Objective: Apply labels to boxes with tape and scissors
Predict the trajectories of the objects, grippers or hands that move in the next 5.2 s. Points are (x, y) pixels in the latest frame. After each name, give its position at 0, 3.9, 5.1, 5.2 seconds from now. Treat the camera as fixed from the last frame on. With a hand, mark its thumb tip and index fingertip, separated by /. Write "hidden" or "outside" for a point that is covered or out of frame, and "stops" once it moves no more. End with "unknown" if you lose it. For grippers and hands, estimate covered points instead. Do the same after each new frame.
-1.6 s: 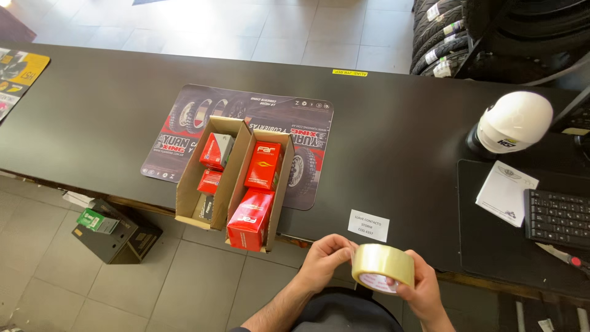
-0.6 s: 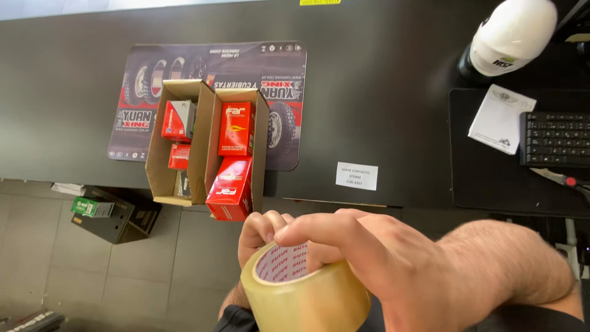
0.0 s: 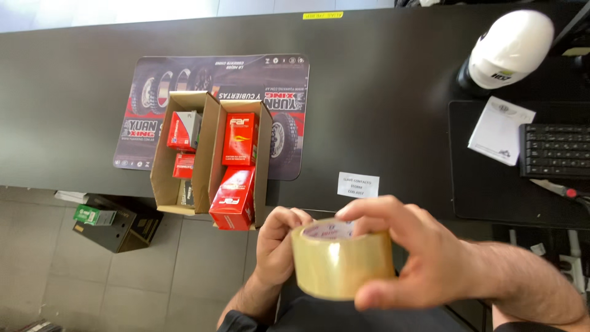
roll of clear packing tape: (343, 258) (476, 170) stops
left hand: (303, 231)/(297, 233) (185, 298)/(194, 282) (326, 180)/(321, 173) (327, 179)/(320, 173)
right hand: (369, 308)/(346, 215) outside (395, 191)/(397, 191) (395, 190)/(397, 190)

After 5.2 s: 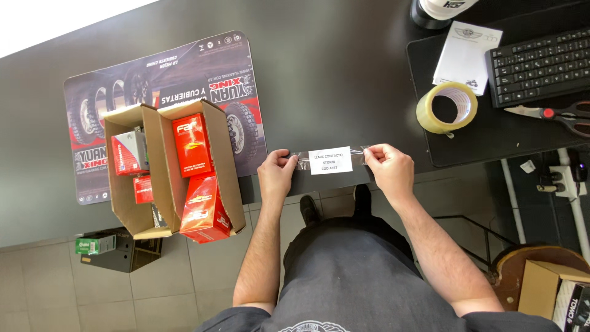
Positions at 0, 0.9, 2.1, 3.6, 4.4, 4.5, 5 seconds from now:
white printed paper label: (330, 160) (331, 161) (309, 228) (223, 302) (217, 294) (216, 298) (229, 304)
red Far box with barcode sticker: (205, 208) (205, 208) (205, 208) (205, 208) (159, 234) (148, 248) (91, 323)
left hand: (295, 159)/(288, 153) (296, 159)/(289, 156) (287, 239)/(284, 241) (216, 266)/(213, 267) (207, 256)/(205, 258) (206, 259)/(202, 263) (218, 274)/(212, 277)
right hand: (366, 153)/(368, 152) (366, 152)/(368, 151) (348, 184)/(348, 182) (303, 258)/(303, 254) (300, 252)/(300, 248) (300, 253)/(301, 249) (315, 249)/(316, 246)

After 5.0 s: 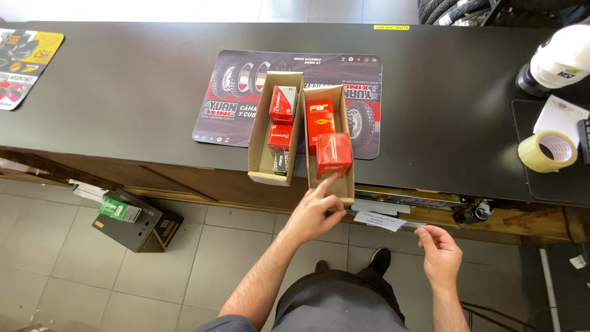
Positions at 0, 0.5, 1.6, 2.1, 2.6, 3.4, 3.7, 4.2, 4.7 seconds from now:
white printed paper label: (379, 221) (354, 228) (341, 197) (339, 194) (337, 192) (339, 192) (338, 192) (332, 194) (331, 200)
left hand: (343, 212)/(338, 213) (324, 230)/(312, 232) (309, 196)/(299, 201) (307, 192)/(298, 199) (304, 191)/(296, 198) (307, 190)/(299, 198) (308, 187)/(300, 193) (301, 184)/(299, 179) (313, 189)/(302, 179)
right hand: (422, 230)/(421, 228) (392, 226)/(393, 226) (380, 190)/(382, 192) (378, 185)/(380, 186) (376, 184)/(378, 185) (377, 180)/(378, 181) (376, 180)/(377, 181) (368, 184)/(368, 186) (361, 191)/(361, 192)

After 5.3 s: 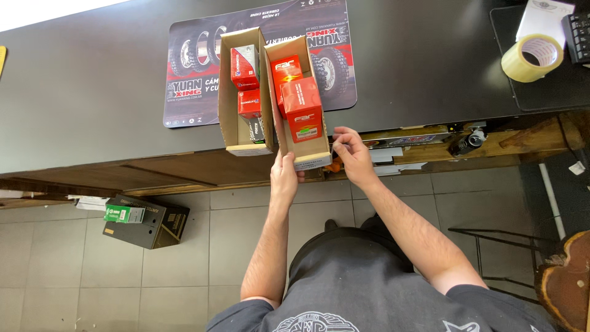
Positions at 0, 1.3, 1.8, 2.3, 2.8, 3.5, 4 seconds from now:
roll of clear packing tape: (532, 58) (532, 58) (532, 58) (533, 46) (362, 223) (345, 222) (357, 207)
left hand: (291, 153)/(285, 144) (296, 155)/(290, 150) (293, 149)/(282, 146) (313, 189)/(304, 184) (357, 222)/(359, 203) (321, 204)/(324, 203) (319, 205)/(318, 207)
right hand: (336, 143)/(337, 144) (397, 121)/(399, 119) (505, 90)/(527, 69) (520, 68)/(532, 55) (363, 223)/(369, 219) (361, 228)/(358, 220) (360, 232)/(363, 203)

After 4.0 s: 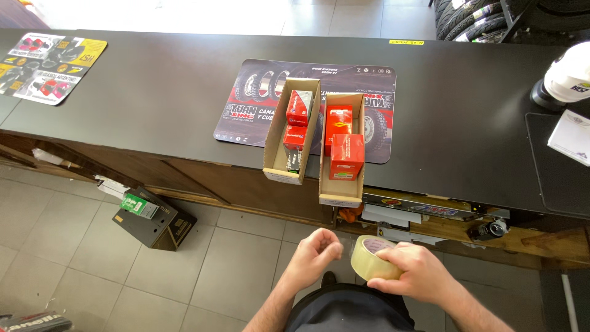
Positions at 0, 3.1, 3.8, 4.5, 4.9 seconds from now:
roll of clear packing tape: (376, 258) (451, 175) stops
right hand: (371, 286)/(379, 259) (426, 221)/(420, 221) outside (366, 227)/(364, 224) (363, 218)/(362, 215)

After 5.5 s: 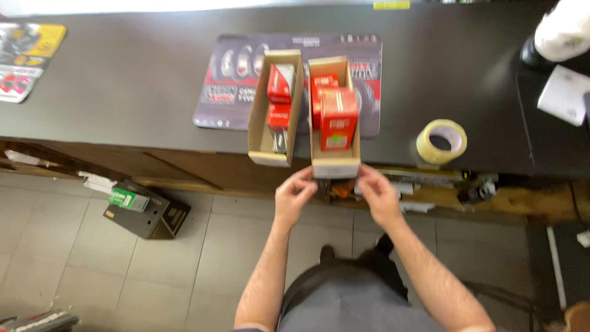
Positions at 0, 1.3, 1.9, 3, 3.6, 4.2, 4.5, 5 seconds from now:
white printed paper label: (335, 171) (341, 166) (341, 165) (333, 176) (330, 181) (325, 182) stops
open cardboard bin with red Far boxes: (334, 117) (340, 115) (339, 114) (333, 120) (330, 123) (325, 123) stops
left hand: (317, 187)/(313, 187) (316, 169)/(312, 169) (313, 167)/(311, 165) (304, 168)/(311, 171) (308, 170)/(306, 172) (319, 178)/(301, 172) (328, 186)/(299, 171) (327, 185)/(299, 171)
right hand: (361, 185)/(360, 184) (363, 168)/(372, 157) (364, 163)/(365, 160) (355, 174)/(353, 173) (345, 180)/(348, 169) (345, 183)/(343, 178) (345, 182)/(343, 178) (347, 179)/(341, 182)

